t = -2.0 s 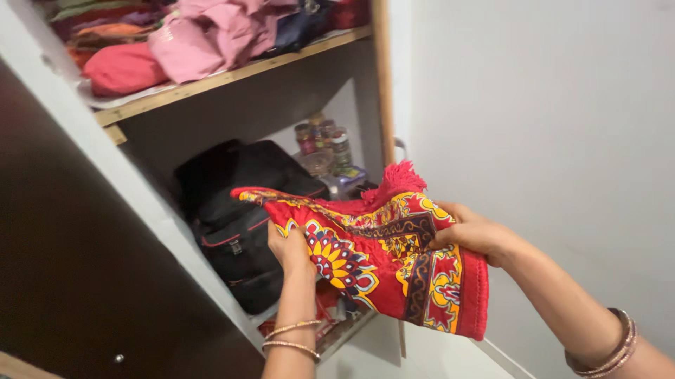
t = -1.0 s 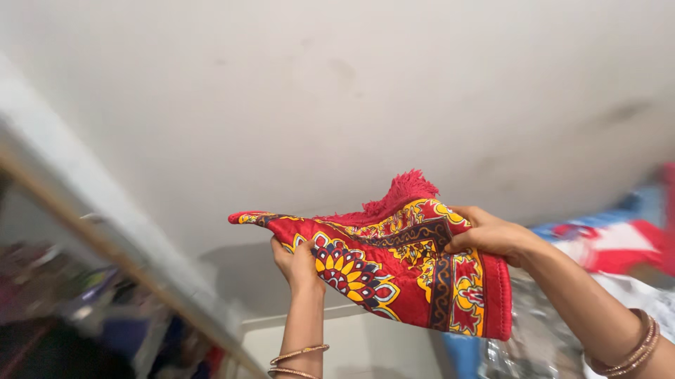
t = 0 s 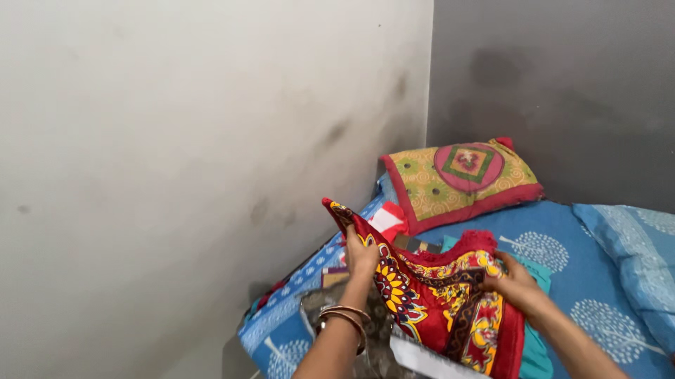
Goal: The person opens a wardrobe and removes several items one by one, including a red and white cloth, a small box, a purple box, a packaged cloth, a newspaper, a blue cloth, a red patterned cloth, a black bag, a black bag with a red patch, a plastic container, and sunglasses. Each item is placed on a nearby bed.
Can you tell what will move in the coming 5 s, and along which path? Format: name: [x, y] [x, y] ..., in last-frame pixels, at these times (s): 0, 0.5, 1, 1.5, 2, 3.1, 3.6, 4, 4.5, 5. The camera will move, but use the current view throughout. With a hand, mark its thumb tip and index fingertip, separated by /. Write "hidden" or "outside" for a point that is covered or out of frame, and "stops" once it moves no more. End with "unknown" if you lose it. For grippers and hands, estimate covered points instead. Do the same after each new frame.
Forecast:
red patterned cloth: [438, 297] [410, 281] [407, 276] [412, 269] stops
left hand: [370, 244]/[352, 223] [371, 234]/[365, 223] [366, 265]/[365, 256] [292, 329]/[285, 328] outside unknown
right hand: [482, 285]/[490, 255] [456, 301]/[470, 280] [404, 278]/[403, 269] [297, 322]/[296, 308] outside unknown

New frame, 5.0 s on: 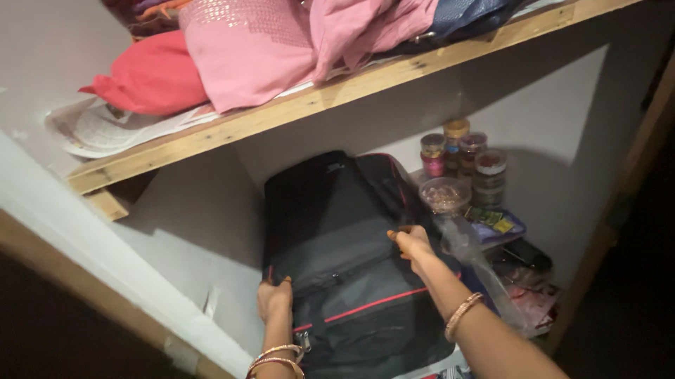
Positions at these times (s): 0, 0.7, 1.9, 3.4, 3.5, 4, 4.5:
slim black laptop bag: [329, 226] [387, 326] hidden hidden hidden hidden hidden
left hand: [290, 278]/[272, 284] [307, 362]/[320, 364] outside unknown
right hand: [390, 233]/[396, 236] [480, 345]/[472, 340] unknown

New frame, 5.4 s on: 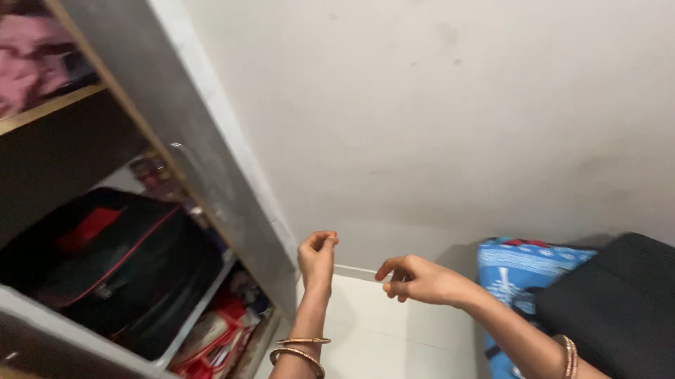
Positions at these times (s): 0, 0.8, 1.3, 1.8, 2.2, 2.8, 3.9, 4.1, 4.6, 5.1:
black bag with red patch: [95, 247] [95, 247] [95, 247] [95, 247] [95, 247] [75, 265] [112, 264] [113, 261] [112, 265] [129, 274]
dark wardrobe door with metal handle: [190, 158] [176, 159] [164, 157] [195, 149] [227, 139] stops
left hand: [333, 237]/[336, 234] [188, 175]/[158, 177] [167, 159]/[123, 157] [175, 161]/[170, 152] [108, 226]/[108, 227] [25, 322]/[7, 343] [36, 306]/[22, 324] [39, 299]/[26, 320] [20, 302]/[28, 318] [27, 328]/[38, 342]
right hand: [386, 288]/[380, 282] [220, 252]/[220, 247] [198, 233]/[193, 229] [168, 234]/[159, 228] [164, 226]/[173, 228] [142, 232]/[164, 235] [153, 225]/[177, 230] [152, 223]/[175, 227] [162, 227]/[178, 232] [194, 231]/[206, 238]

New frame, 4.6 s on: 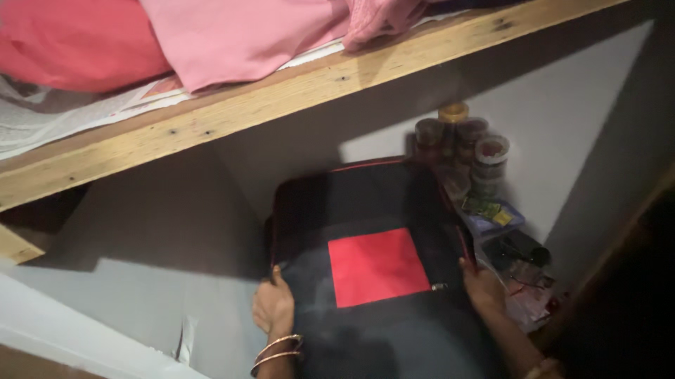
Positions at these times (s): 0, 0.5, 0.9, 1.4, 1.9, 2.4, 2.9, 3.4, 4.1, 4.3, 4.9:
black bag with red patch: [380, 284] [401, 354] outside outside hidden hidden hidden hidden hidden hidden hidden
dark wardrobe door with metal handle: [628, 305] [628, 305] [628, 305] [628, 305] [628, 305] [628, 305] [628, 305] [628, 305] [628, 305] outside outside
left hand: [277, 269]/[274, 287] [262, 339]/[263, 352] [305, 375]/outside outside outside unknown
right hand: [463, 260]/[472, 273] [524, 334]/[528, 349] outside outside unknown

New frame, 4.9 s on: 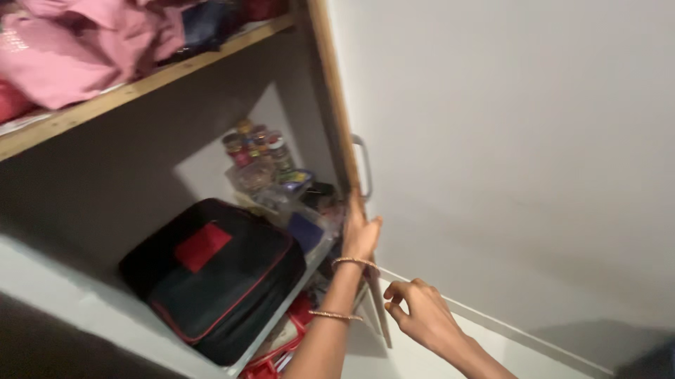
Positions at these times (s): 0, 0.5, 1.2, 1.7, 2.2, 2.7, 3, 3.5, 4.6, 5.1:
black bag with red patch: [211, 265] [211, 265] [211, 265] [200, 257] [198, 255] [227, 266] [223, 259] [225, 256] [251, 269] [287, 273]
dark wardrobe door with metal handle: [343, 158] [369, 159] [348, 220] stops
left hand: [379, 215]/[354, 186] [376, 217]/[374, 195] [222, 292]/[213, 297] [169, 312]/[151, 330] [154, 307]/[150, 327] [189, 325]/[182, 341] [191, 306]/[174, 322] [167, 280]/[162, 302] [176, 313]/[181, 323] [197, 325]/[194, 332]
right hand: [389, 304]/[388, 297] [356, 260]/[355, 250] [303, 227]/[310, 214] [258, 238]/[271, 233] [260, 231]/[272, 237] [297, 244]/[309, 248] [283, 237]/[300, 235] [257, 222]/[275, 223] [310, 249]/[319, 251] [360, 253]/[369, 258]

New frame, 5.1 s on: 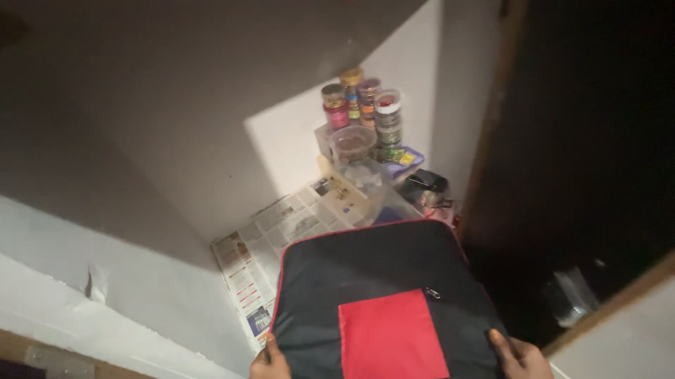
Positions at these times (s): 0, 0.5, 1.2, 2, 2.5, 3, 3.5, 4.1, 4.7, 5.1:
black bag with red patch: [390, 326] outside outside hidden hidden hidden hidden hidden hidden hidden
dark wardrobe door with metal handle: [580, 179] [580, 179] [580, 179] [580, 179] [580, 179] [580, 179] [580, 179] [526, 175] [540, 167] [602, 158]
left hand: [271, 333]/[267, 335] [328, 365]/[324, 365] outside unknown
right hand: [493, 333]/[501, 340] outside unknown

